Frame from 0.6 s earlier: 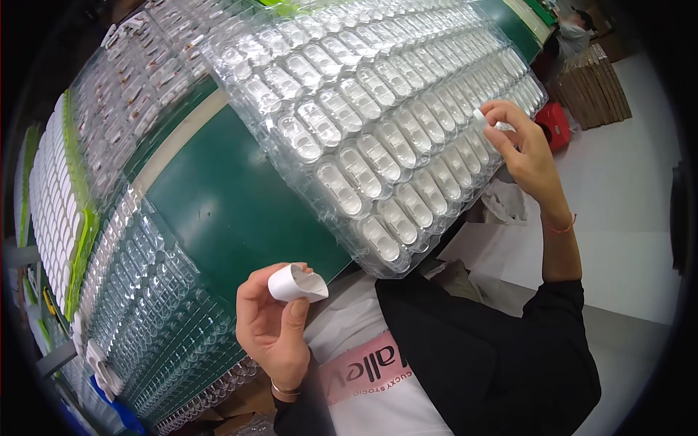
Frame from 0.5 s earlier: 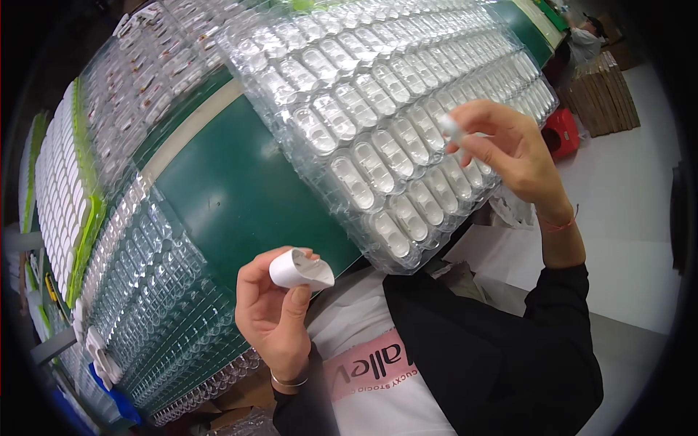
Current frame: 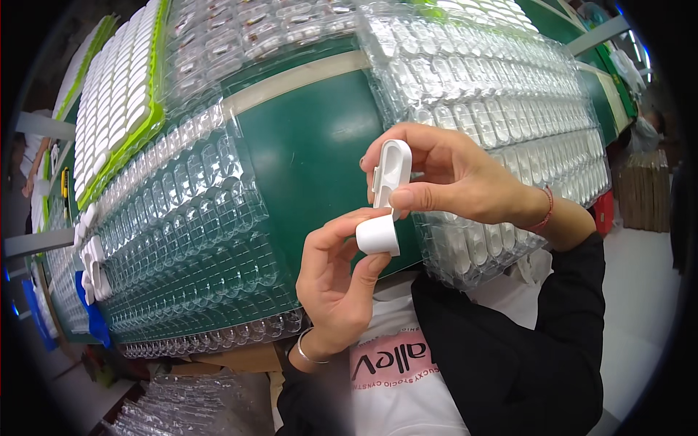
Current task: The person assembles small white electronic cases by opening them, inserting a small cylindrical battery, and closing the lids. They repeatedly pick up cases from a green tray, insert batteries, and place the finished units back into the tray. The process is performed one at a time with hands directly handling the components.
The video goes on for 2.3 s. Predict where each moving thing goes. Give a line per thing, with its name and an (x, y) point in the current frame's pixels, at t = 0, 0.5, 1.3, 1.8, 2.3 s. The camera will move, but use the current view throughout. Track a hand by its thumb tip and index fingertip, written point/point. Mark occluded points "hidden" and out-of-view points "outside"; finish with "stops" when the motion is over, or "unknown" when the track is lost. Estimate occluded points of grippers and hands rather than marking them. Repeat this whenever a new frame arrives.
white earbud case body shell: (377, 235) (337, 239) (334, 235) (344, 222) (350, 225)
white oval case lid: (392, 173) (367, 204) (366, 206) (363, 208) (371, 210)
left hand: (386, 255)/(362, 221) (341, 253)/(313, 227) (328, 247)/(315, 211) (340, 232)/(328, 199) (351, 235)/(345, 203)
right hand: (394, 199)/(371, 173) (370, 200)/(336, 201) (366, 205)/(338, 198) (361, 213)/(342, 197) (368, 220)/(347, 197)

